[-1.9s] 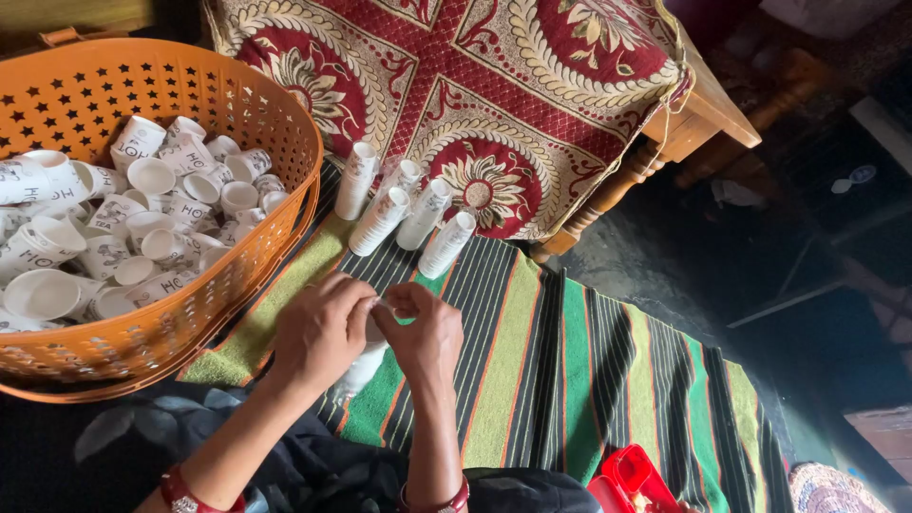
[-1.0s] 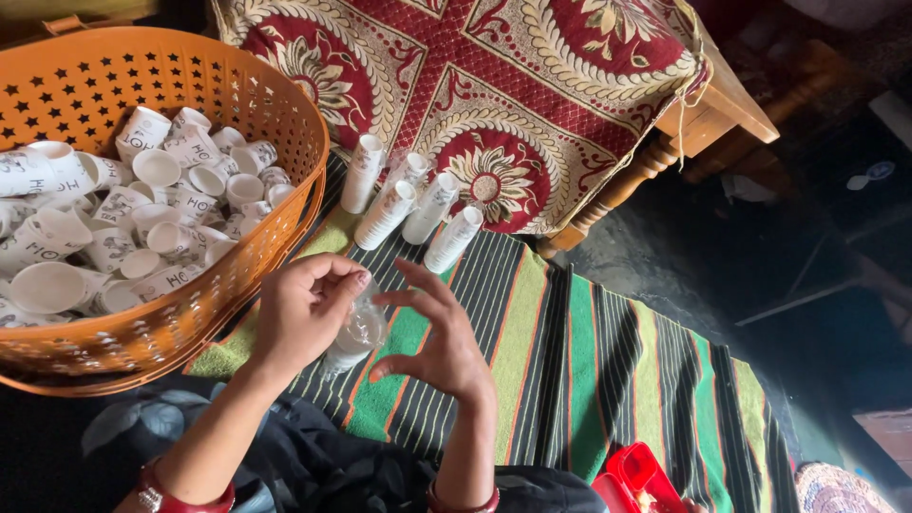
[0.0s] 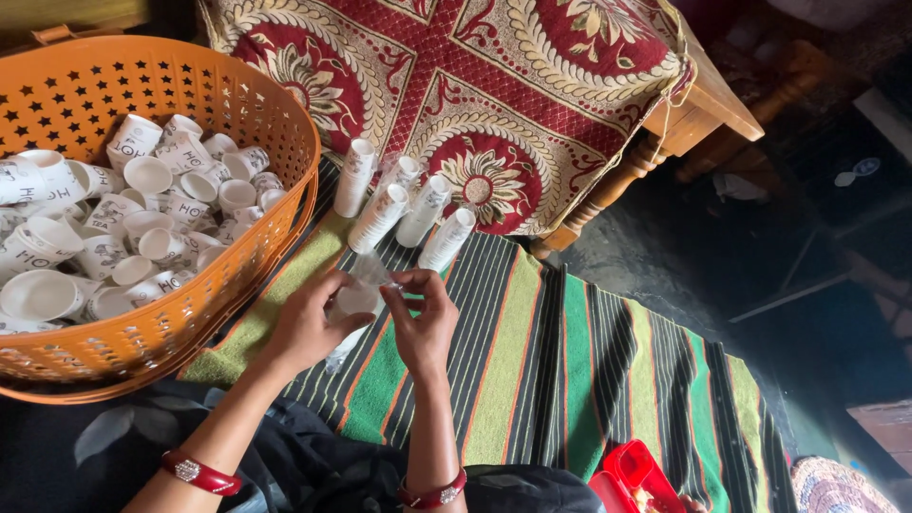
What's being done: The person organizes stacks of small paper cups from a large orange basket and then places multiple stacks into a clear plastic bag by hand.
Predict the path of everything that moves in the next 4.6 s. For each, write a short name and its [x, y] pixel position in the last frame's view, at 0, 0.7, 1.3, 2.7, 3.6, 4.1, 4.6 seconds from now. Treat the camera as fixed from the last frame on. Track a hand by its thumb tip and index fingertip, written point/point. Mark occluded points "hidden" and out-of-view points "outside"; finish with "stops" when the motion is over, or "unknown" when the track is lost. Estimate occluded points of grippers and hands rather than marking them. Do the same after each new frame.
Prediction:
paper cup stack in clear plastic sleeve: [353, 309] [348, 321] [349, 319] [359, 325] [364, 280] [381, 280] [415, 279]
left hand: [372, 318]/[355, 288] [356, 337]/[353, 301] [358, 325]/[355, 297] [366, 339]/[367, 286] [305, 285]/[329, 292] [331, 288]/[365, 302] [334, 299]/[348, 310]
right hand: [385, 286]/[397, 279] [362, 340]/[349, 321] [376, 337]/[357, 310] [359, 377]/[346, 332] [366, 297]/[423, 267] [342, 307]/[379, 286] [382, 295]/[419, 279]

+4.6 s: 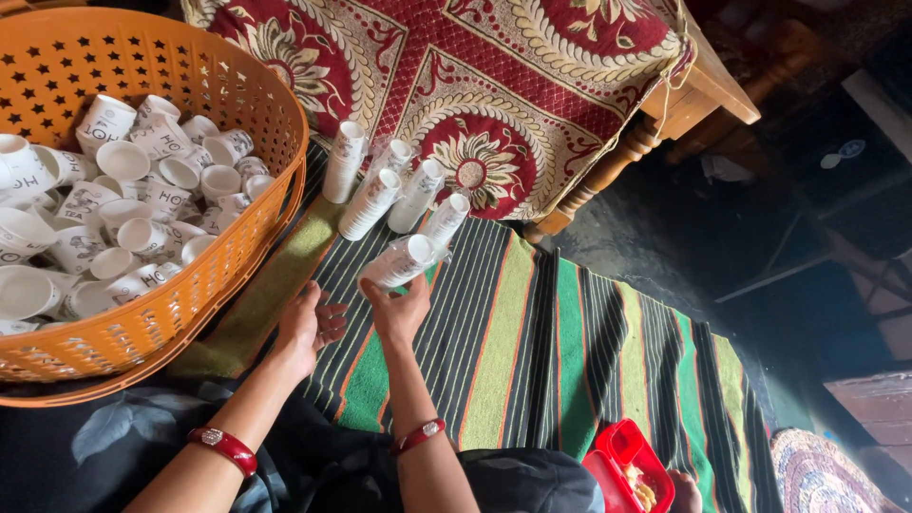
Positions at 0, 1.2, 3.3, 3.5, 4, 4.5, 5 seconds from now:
paper cup stack in clear plastic sleeve: [398, 264] [402, 235] [370, 229] stops
left hand: [313, 286]/[328, 297] [323, 286]/[339, 299] [304, 285]/[318, 300] [314, 289]/[323, 302] [341, 327]/[338, 328] [333, 375]/[326, 355] [356, 356]/[347, 327]
right hand: [363, 281]/[401, 264] [375, 252]/[417, 243] unknown

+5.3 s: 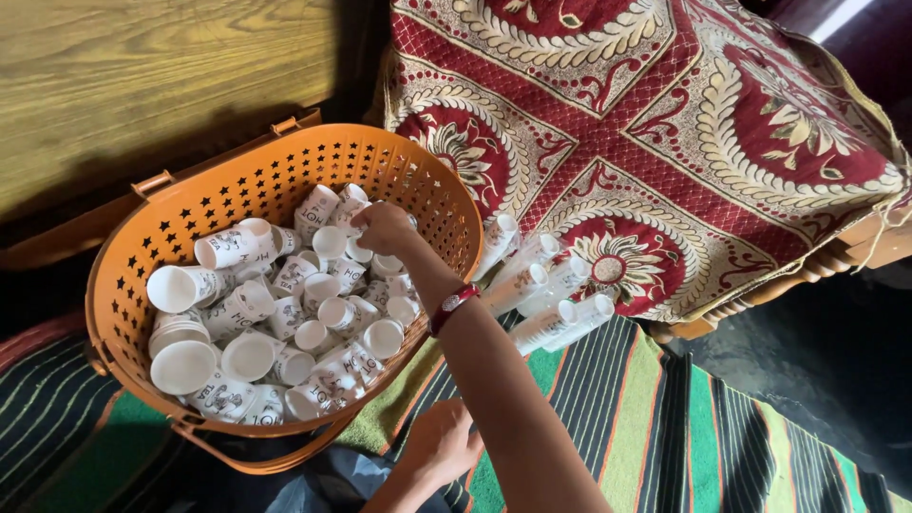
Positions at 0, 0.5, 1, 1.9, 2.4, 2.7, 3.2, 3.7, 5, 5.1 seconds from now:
short stack of white paper cups: hidden [458, 273] [515, 402] [455, 380] [456, 381] [454, 381] [454, 385] [439, 385] stops
small white printed paper cup: hidden hidden hidden hidden [364, 244] [435, 357] [427, 382] hidden hidden hidden
left hand: [481, 429]/[470, 402] [480, 421]/[470, 409] [469, 410]/[463, 408] [318, 301]/[299, 276] [363, 276]/[355, 231] [438, 379]/[435, 334] [426, 396]/[423, 356] [428, 391]/[425, 359] [307, 272]/[293, 262] [301, 274]/[290, 270]
right hand: [359, 245]/[353, 223] [478, 295]/[481, 283] [522, 407]/[540, 393] [473, 378]/[482, 369] [472, 378]/[479, 367] [472, 378]/[479, 367] [470, 383]/[476, 368] [462, 383]/[463, 367] [451, 379]/[461, 366] [453, 381]/[461, 367]

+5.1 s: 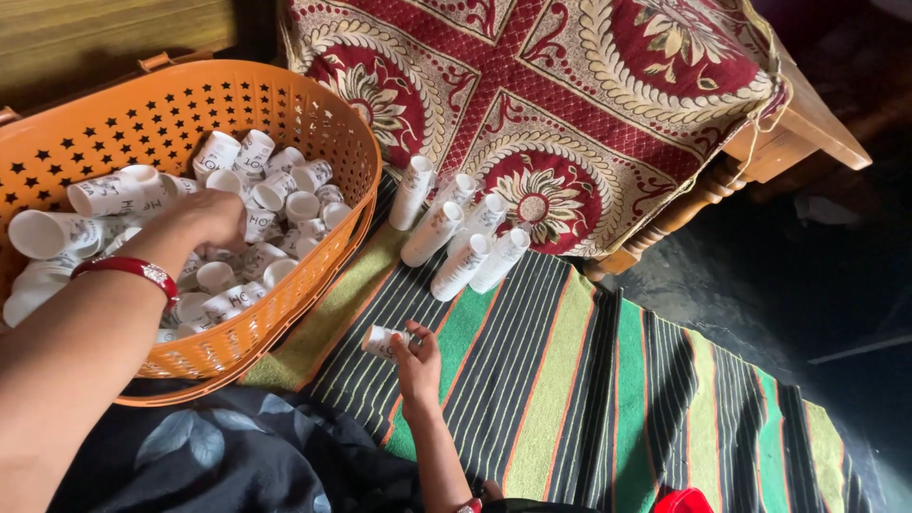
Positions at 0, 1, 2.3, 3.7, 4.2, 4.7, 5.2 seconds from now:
small white printed paper cup: hidden [368, 303] [377, 325] hidden hidden hidden hidden
small white printed paper cup: hidden hidden hidden hidden hidden [345, 211] [349, 304]
left hand: [234, 240]/[223, 236] [369, 310]/[353, 265] [387, 326]/[367, 311] [237, 201]/[253, 195] [231, 229]/[249, 226] [327, 227]/[357, 184] [360, 302]/[346, 305]
right hand: [398, 336]/[409, 324] [400, 332]/[411, 321] [427, 326]/[415, 319] [405, 330]/[416, 323] stops

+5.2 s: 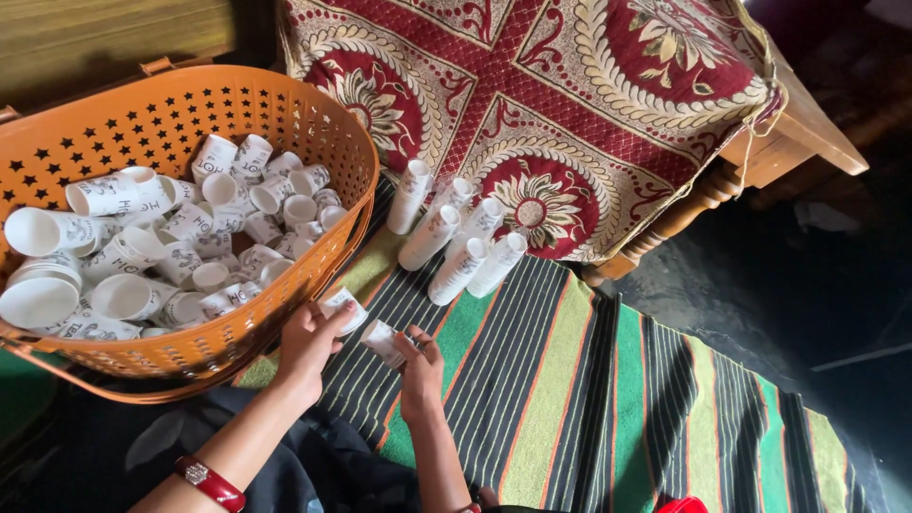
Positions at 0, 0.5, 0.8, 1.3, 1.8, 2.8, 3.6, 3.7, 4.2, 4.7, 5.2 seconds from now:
small white printed paper cup: [342, 311] [354, 315] [366, 322] hidden hidden hidden hidden hidden hidden hidden hidden
small white printed paper cup: hidden hidden hidden hidden hidden [224, 191] [356, 306] [348, 310] [347, 310] hidden hidden
left hand: [353, 308]/[340, 312] [361, 313]/[344, 308] [374, 326]/[365, 319] [373, 373]/[350, 351] [169, 229]/[164, 220] [216, 236]/[184, 211] [369, 317]/[359, 283] [362, 313]/[350, 292] [348, 304]/[327, 283] [384, 342]/[373, 324] [303, 200]/[293, 189]
right hand: [403, 337]/[410, 329] [426, 328]/[412, 327] [431, 328]/[409, 325] [393, 332]/[403, 323] [392, 329]/[403, 322] [392, 328]/[404, 320] [396, 332]/[406, 325] [395, 332]/[407, 325] [398, 332]/[407, 325] [398, 335]/[409, 329] [391, 336]/[406, 329]

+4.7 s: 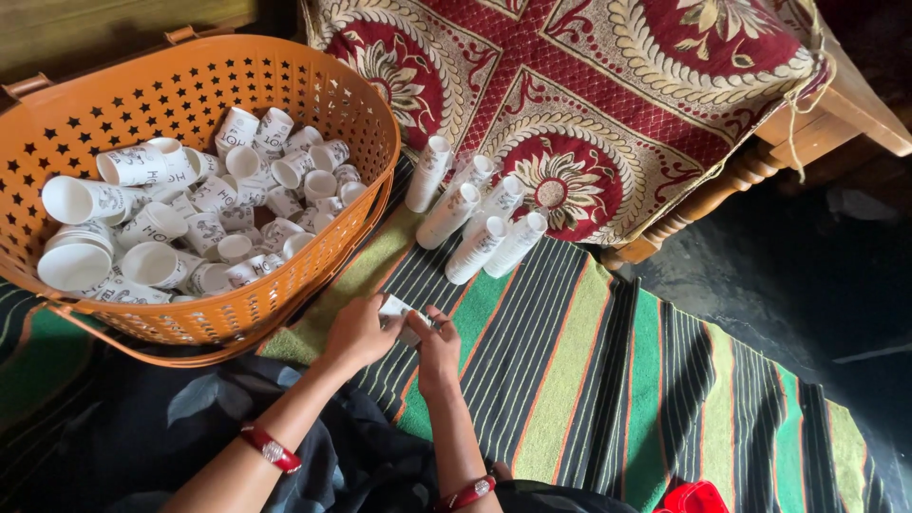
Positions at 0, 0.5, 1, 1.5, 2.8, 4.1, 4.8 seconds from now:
small white printed paper cup: hidden hidden hidden hidden [350, 234] [394, 311] hidden
left hand: [403, 319]/[392, 301] [326, 174]/[315, 162] [316, 195]/[315, 190] [305, 186]/[304, 179] [356, 246]/[341, 204] [412, 315]/[387, 298] [310, 174]/[300, 160]
right hand: [417, 313]/[428, 307] [411, 314]/[425, 308] [416, 313]/[430, 307] [414, 317]/[429, 310] [418, 313]/[432, 307] [448, 307]/[436, 305] [464, 312]/[432, 308]

